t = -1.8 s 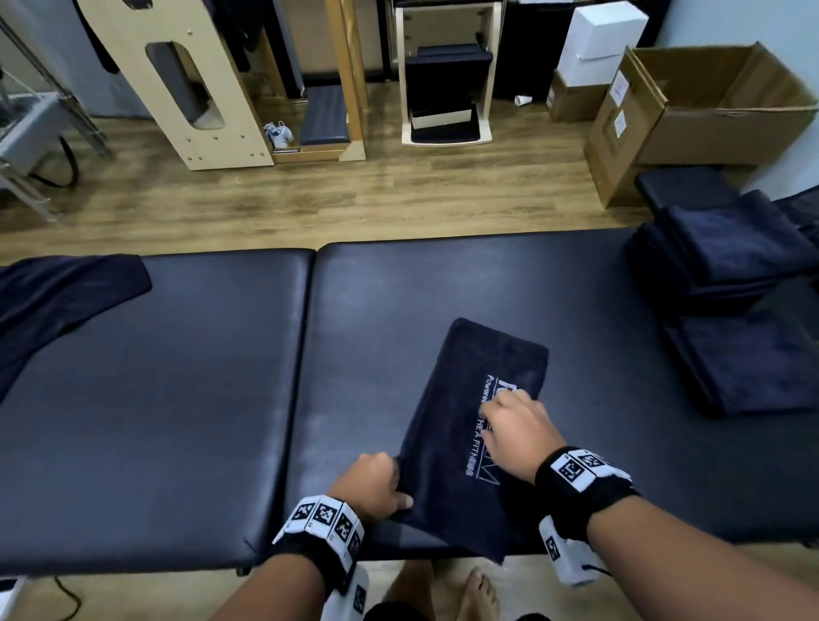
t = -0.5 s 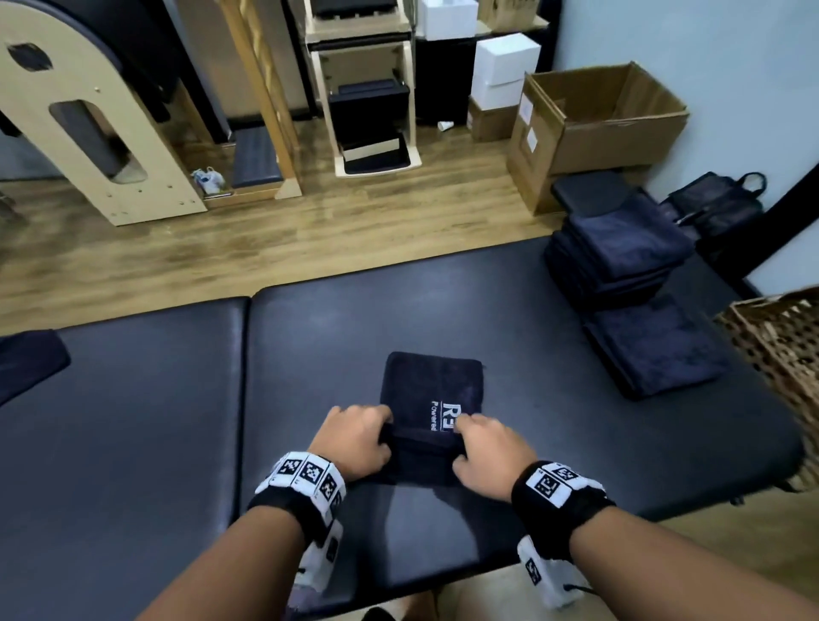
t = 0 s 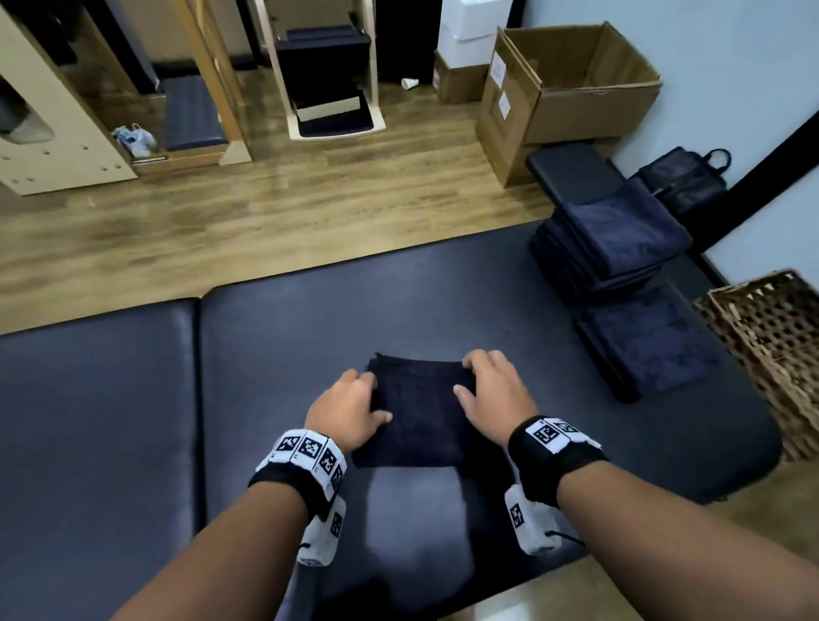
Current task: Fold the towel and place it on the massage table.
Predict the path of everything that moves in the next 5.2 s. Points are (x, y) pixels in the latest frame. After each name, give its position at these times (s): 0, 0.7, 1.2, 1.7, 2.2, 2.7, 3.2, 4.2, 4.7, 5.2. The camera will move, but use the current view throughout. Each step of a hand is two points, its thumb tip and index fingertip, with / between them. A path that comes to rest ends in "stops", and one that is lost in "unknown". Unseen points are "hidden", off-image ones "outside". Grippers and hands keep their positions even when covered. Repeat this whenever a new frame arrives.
navy towel with white logo: (420, 412) (422, 417) (521, 400) (670, 336) (660, 345) (659, 347) hidden hidden hidden hidden
left hand: (389, 415)/(373, 392) (391, 417)/(365, 414) (493, 408)/(474, 410) (622, 344)/(608, 343) (654, 373)/(609, 315) (571, 400)/(545, 390) outside outside outside outside
right hand: (456, 389)/(463, 368) (458, 417)/(468, 416) (552, 395)/(554, 387) (689, 321)/(695, 320) (681, 354)/(664, 307) (660, 355)/(626, 328) (527, 561)/(510, 549) outside outside outside

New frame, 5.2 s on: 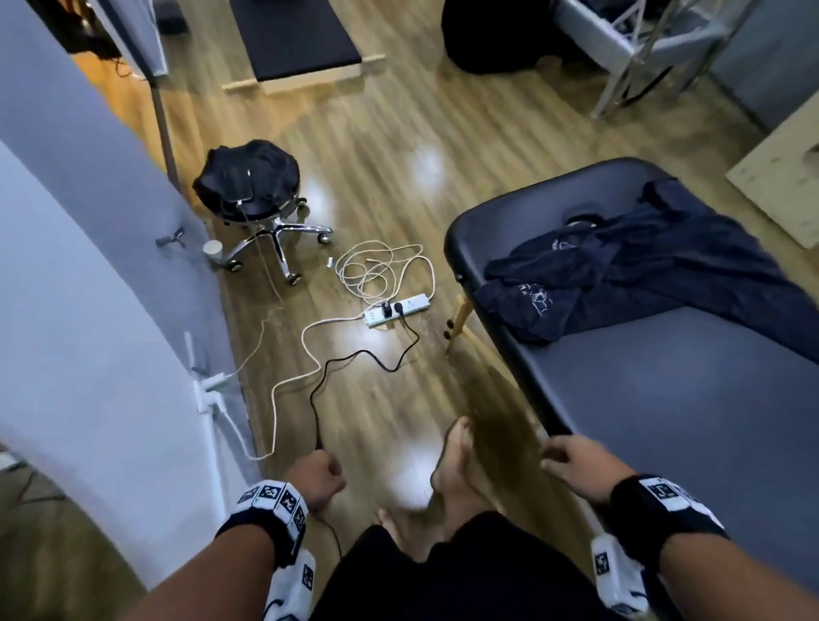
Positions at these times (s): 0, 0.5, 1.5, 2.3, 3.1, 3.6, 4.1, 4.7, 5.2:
navy towel with white logo: (659, 275) (659, 275) (671, 266) (711, 306) outside outside outside outside outside
left hand: (343, 483)/(338, 487) (438, 325)/(432, 326) (593, 267)/(592, 262) (696, 326)/(697, 320) outside outside unknown
right hand: (541, 464)/(538, 458) (564, 320)/(561, 316) (650, 264)/(652, 263) (739, 353)/(736, 348) outside outside unknown

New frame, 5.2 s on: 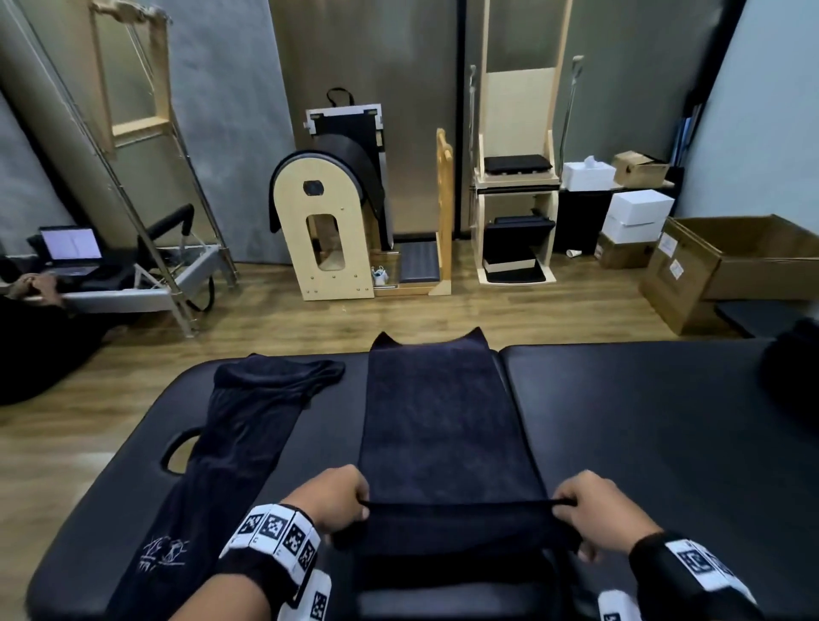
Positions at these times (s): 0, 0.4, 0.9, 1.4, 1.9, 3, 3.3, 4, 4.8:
navy towel with white logo: (445, 448) (447, 480) (438, 419) (437, 416) (435, 419) (420, 291) (420, 292) (456, 494) (438, 476)
left hand: (364, 511)/(359, 515) (362, 486)/(354, 494) (364, 370)/(363, 374) (372, 353)/(372, 352) (373, 360)/(376, 359) (351, 258)/(349, 258) (351, 311)/(351, 309) (365, 502)/(365, 507) (367, 458)/(373, 456)
right hand: (564, 509)/(562, 524) (552, 503)/(560, 511) (517, 369)/(515, 371) (489, 349)/(486, 349) (483, 359)/(482, 358) (505, 256)/(502, 253) (521, 306)/(512, 300) (559, 489)/(556, 493) (505, 508)/(496, 489)

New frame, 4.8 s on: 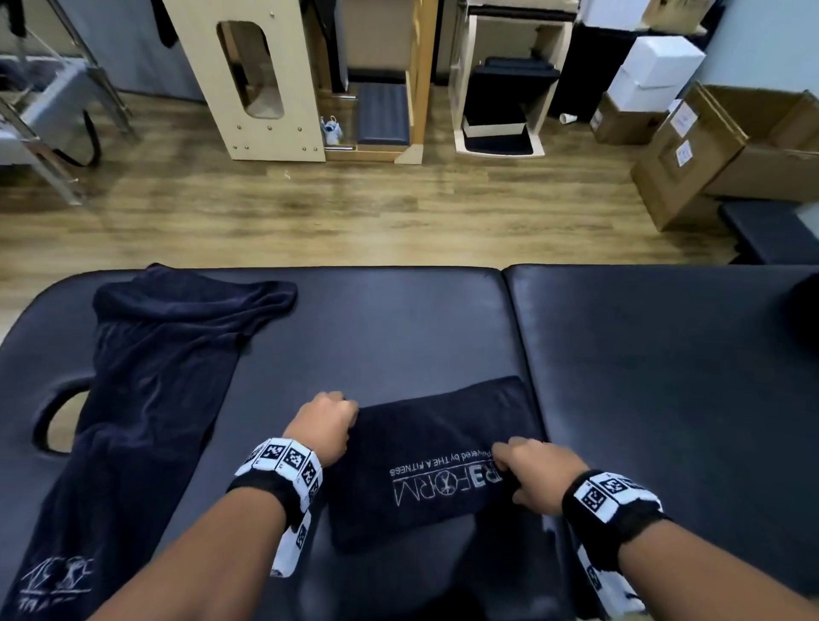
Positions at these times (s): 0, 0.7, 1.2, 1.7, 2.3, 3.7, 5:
navy towel with white logo: (433, 458) (464, 462) (462, 458) (468, 426) (458, 400) outside outside
left hand: (337, 433)/(345, 429) (423, 574)/(409, 573) outside/(425, 594) (437, 477)/(440, 460) (436, 390)/(411, 391) outside outside
right hand: (518, 501)/(506, 475) (519, 496)/(507, 467) (529, 608)/(513, 556) (537, 466)/(524, 458) (495, 398)/(517, 393) outside outside

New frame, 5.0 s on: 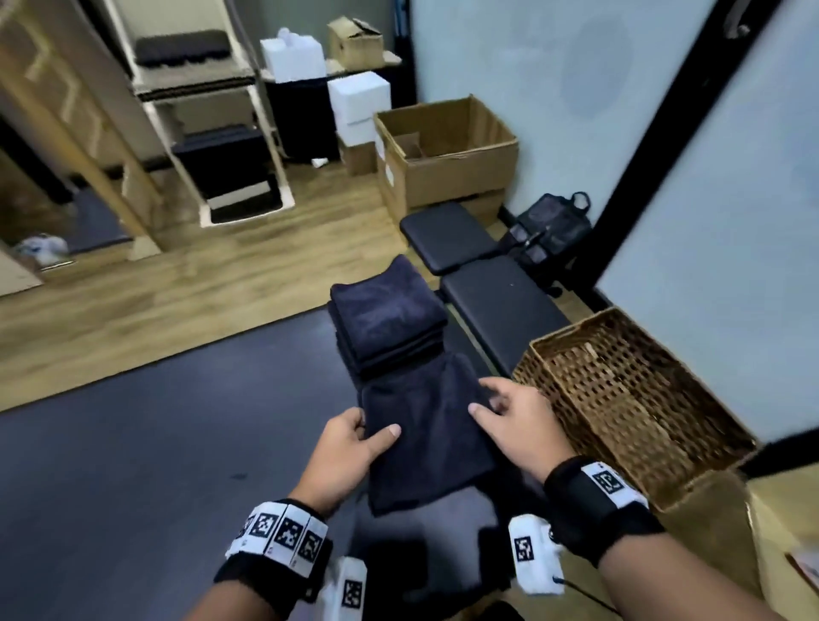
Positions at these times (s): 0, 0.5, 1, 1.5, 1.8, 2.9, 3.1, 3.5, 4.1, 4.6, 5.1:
navy towel with white logo: (425, 433) (422, 410) (425, 416) (425, 416) hidden hidden hidden hidden hidden hidden hidden
left hand: (396, 425)/(387, 426) (428, 435)/(385, 388) (389, 502)/(377, 496) outside outside unknown
right hand: (470, 407)/(477, 383) (459, 391)/(441, 351) (435, 430)/(424, 420) outside outside outside outside outside outside unknown

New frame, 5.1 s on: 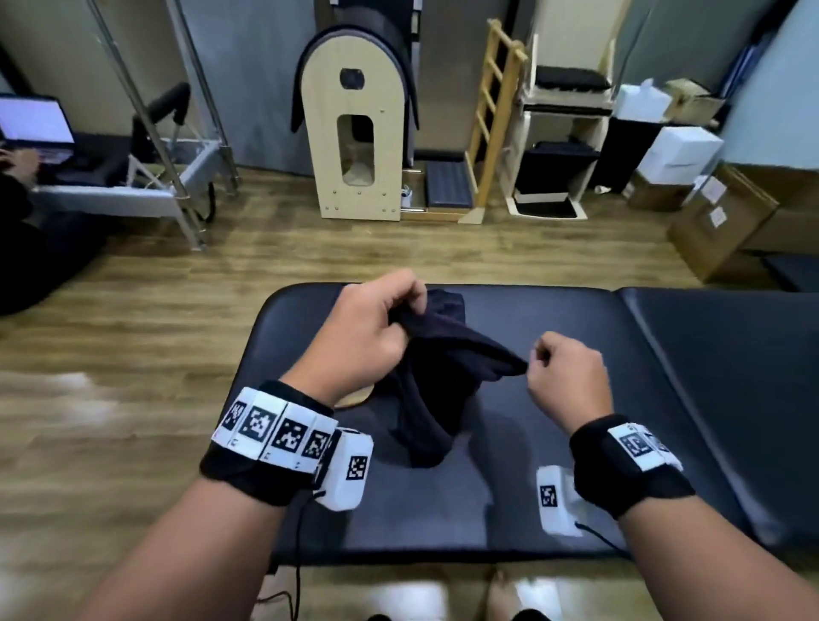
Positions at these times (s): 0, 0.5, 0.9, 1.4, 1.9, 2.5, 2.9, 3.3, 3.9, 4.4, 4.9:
navy towel with white logo: (438, 365) (447, 358) (497, 377) (509, 382) (499, 384) (532, 160) (585, 197) (609, 344) (641, 451) (608, 420) (586, 418)
left hand: (397, 333)/(415, 319) (555, 376)/(566, 381) (683, 429)/(659, 418) (618, 430)/(619, 426) (533, 368)/(527, 376) outside (601, 187)/(611, 179) (619, 390)/(618, 393) (648, 441)/(658, 452) (569, 328)/(576, 333) (527, 312)/(532, 308)
right hand: (536, 364)/(533, 367) (570, 392)/(553, 371) (668, 385)/(675, 385) (707, 396)/(703, 397) (701, 389)/(690, 391) (808, 49)/(796, 38) outside outside/(807, 412) outside (748, 340)/(744, 340) (663, 316)/(663, 314)

